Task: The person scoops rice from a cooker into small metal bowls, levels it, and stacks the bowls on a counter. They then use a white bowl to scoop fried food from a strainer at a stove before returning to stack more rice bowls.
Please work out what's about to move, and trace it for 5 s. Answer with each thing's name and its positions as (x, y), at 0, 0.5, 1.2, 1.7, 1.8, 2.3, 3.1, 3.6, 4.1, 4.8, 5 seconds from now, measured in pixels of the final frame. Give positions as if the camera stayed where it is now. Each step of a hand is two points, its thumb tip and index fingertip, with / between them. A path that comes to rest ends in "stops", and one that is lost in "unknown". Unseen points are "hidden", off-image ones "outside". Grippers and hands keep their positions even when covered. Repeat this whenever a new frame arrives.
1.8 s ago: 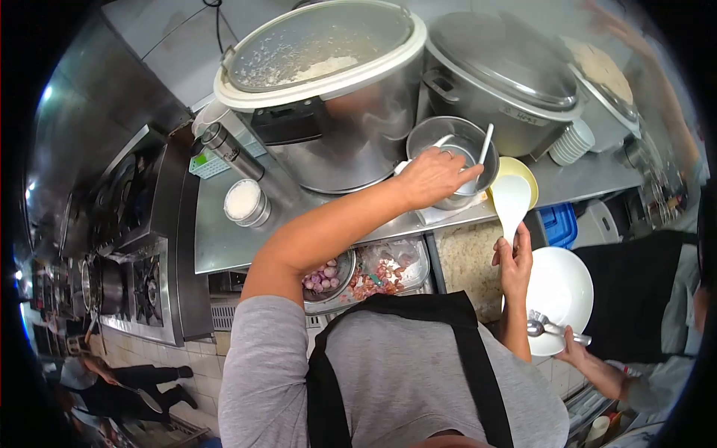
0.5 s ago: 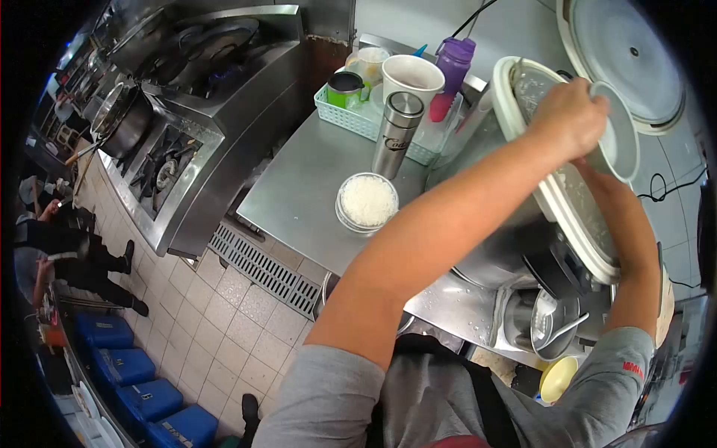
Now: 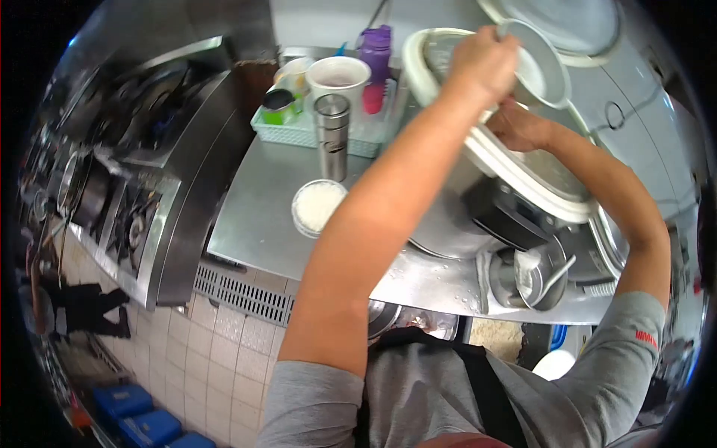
small metal bowl: (533, 64) (504, 53) (517, 57) (501, 42) (493, 33) (509, 65) (526, 88) (523, 65) (520, 43) (518, 70) (510, 75)
white rice paddle: hidden (569, 110) (513, 140) (516, 142) (516, 143) (555, 53) (552, 69) (572, 44) (571, 50) (570, 58) (534, 68)
left hand: (512, 42)/(496, 41) (501, 37)/(470, 24) (499, 27)/(496, 32) (490, 20)/(474, 13) (486, 14)/(454, 2) (505, 36)/(490, 39) (512, 47)/(509, 59) (495, 31)/(503, 42) (493, 14)/(501, 19) (504, 34)/(503, 42) (501, 37)/(497, 45)
right hand: (493, 141)/(498, 140) (589, 118)/(595, 126) (524, 121)/(526, 120) (519, 160)/(513, 164) (532, 150)/(525, 153) (576, 78)/(577, 84) (593, 113)/(565, 76) (591, 88)/(584, 50) (498, 162)/(490, 157) (590, 84)/(586, 79) (563, 122)/(552, 82)

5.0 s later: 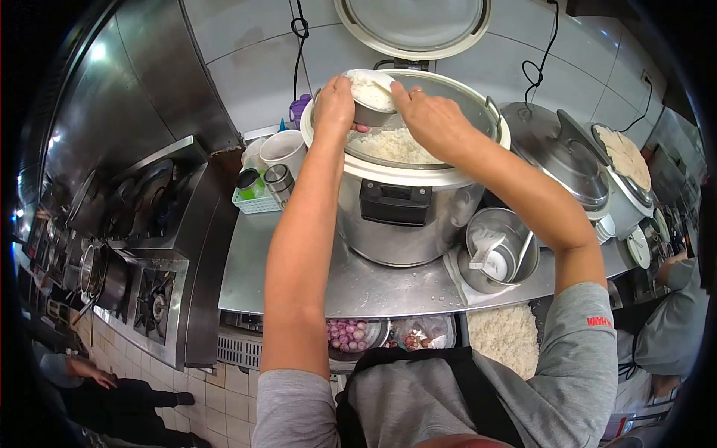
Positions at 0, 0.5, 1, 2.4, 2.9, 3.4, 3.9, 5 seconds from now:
small metal bowl: (370, 100) (377, 94) (362, 84) (359, 302) (364, 289) (364, 288) (362, 290) (359, 292)
white rice paddle: (375, 85) (390, 81) (385, 72) (405, 284) (362, 295) stops
left hand: (345, 78)/(354, 82) (344, 75)/(356, 79) (333, 74)/(348, 72) (333, 290)/(338, 280) (348, 303)/(340, 289) (347, 302)/(339, 287) (345, 305)/(338, 289) (341, 308)/(335, 291)
right hand: (419, 110)/(398, 85) (437, 97)/(400, 70) (412, 102)/(395, 69) (436, 310)/(431, 277) (380, 307)/(372, 296) (371, 304)/(365, 295) (373, 300)/(367, 290) (374, 301)/(365, 289)

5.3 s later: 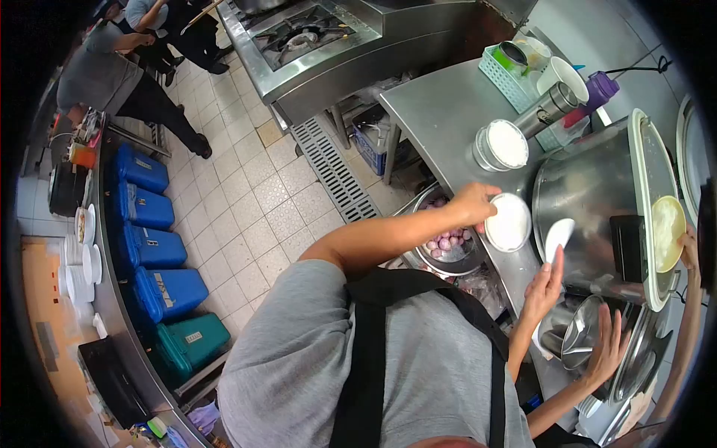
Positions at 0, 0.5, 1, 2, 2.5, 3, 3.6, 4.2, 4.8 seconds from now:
small metal bowl: (506, 222) (523, 142) (516, 134) stops
small metal bowl: hidden hidden hidden (561, 329) (571, 337) (577, 348) (588, 356) hidden (688, 195)
white rice paddle: (558, 240) (552, 245) (579, 321) (563, 408) (587, 399) (576, 407) (560, 421) (649, 389) hidden
white pronged rice fork: (567, 322) (567, 322) (567, 322) (567, 322) (573, 335) (572, 343) (572, 332) stops
left hand: (492, 211)/(497, 193) (510, 140)/(503, 121) (502, 150)/(493, 135) (578, 312)/(579, 309) (584, 322)/(588, 321) (589, 334)/(609, 331) (587, 345)/(599, 356) unknown
right hand: (543, 265)/(554, 249) (541, 270)/(555, 255) (563, 337)/(583, 334) (550, 410)/(556, 409) (580, 385)/(579, 385) (571, 392)/(573, 390) (551, 409)/(556, 405) (630, 398)/(634, 393) (628, 177)/(625, 167)

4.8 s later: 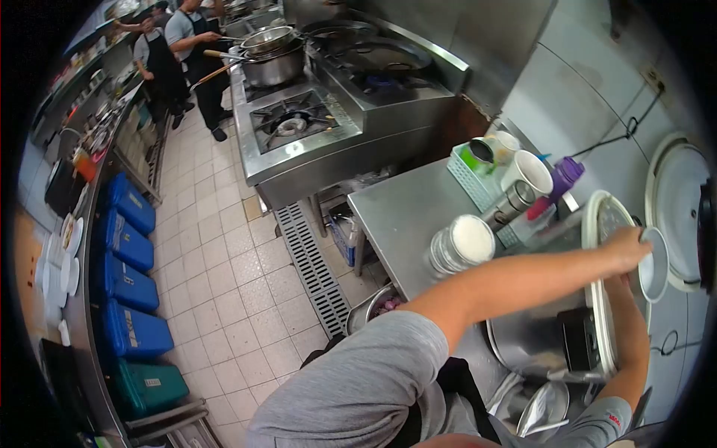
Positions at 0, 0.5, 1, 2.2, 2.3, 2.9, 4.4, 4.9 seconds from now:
small metal bowl: (651, 264) (653, 261) (647, 244) (641, 260) (642, 259) (648, 248) (636, 270) (646, 256)
white rice paddle: hidden hidden (605, 303) (654, 256) (676, 254) hidden (653, 274) (672, 255)
left hand: (649, 245)/(643, 247) (645, 244)/(646, 241) (647, 235)/(642, 221) (645, 237)/(641, 239) (646, 235)/(642, 238) (649, 230)/(647, 216) (644, 244)/(638, 248) (648, 230)/(644, 236)
right hand: (592, 259)/(589, 249) (579, 281)/(579, 275) (604, 314)/(602, 318) (661, 290)/(662, 271) (677, 290)/(677, 270) (583, 315)/(581, 314) (658, 314)/(658, 279) (663, 296)/(668, 269)

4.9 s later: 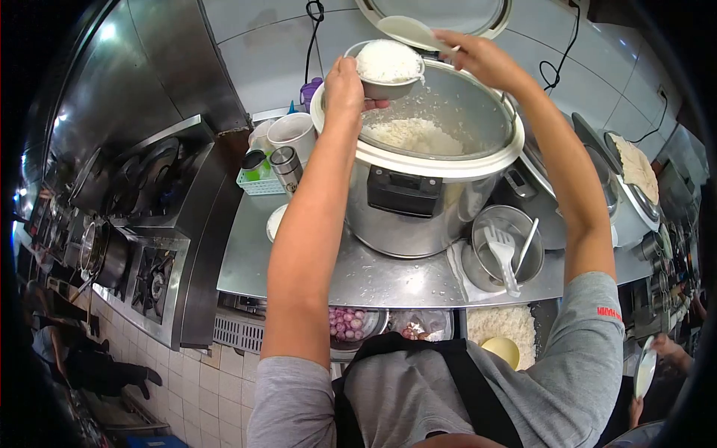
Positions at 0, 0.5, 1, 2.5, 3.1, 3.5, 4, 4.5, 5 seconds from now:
small metal bowl: (384, 69) (380, 63) (366, 66) (387, 73) (395, 82) (355, 57) (348, 290) (354, 276) (353, 276)
white rice paddle: (412, 34) (426, 45) (439, 56) outside (531, 11) (560, 75) (572, 273) (370, 267) (357, 272)
hinged rice cooker lid: (435, 12) (435, 12) (435, 12) (435, 12) outside (459, 25) (477, 137) stops
left hand: (352, 58)/(368, 61) (345, 56)/(347, 45) (343, 60)/(331, 50) (353, 60)/(369, 61) (364, 59)/(377, 63) (316, 58)/(335, 53) (321, 283)/(326, 275) (338, 290)/(331, 276) (337, 292)/(329, 277)
right hand: (451, 63)/(423, 45) (404, 161)/(403, 156) (460, 59)/(469, 65) (503, 29)/(503, 4) (508, 2)/(516, 4) outside (491, 237)/(476, 220) (385, 303)/(384, 278) (364, 295)/(358, 280)

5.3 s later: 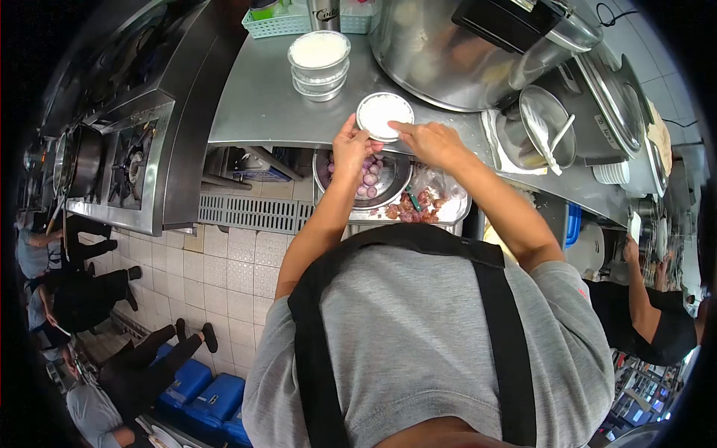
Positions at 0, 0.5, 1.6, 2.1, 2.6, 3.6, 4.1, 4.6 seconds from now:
small metal bowl: (384, 116) (384, 116) (312, 32) (307, 38) stops
white rice paddle: (385, 118) (390, 108) (533, 121) (530, 122) (530, 122) hidden hidden hidden
small white bowl: (623, 171) (623, 171) (623, 171) (623, 168) (631, 168) (202, 307) (148, 328) (107, 328)
left hand: (367, 130)/(358, 116) (368, 130)/(357, 115) (284, 48)/(278, 39) (265, 59)/(262, 63) (354, 225)/(351, 231) (181, 332)/(200, 298) (141, 352)/(143, 325) (103, 347)/(103, 328)
right hand: (404, 137)/(395, 127) (407, 115)/(400, 109) (564, 142)/(563, 134) (618, 173)/(617, 169) (633, 172)/(631, 172) (219, 328)/(214, 321) (134, 283)/(128, 281) (94, 279)/(91, 277)

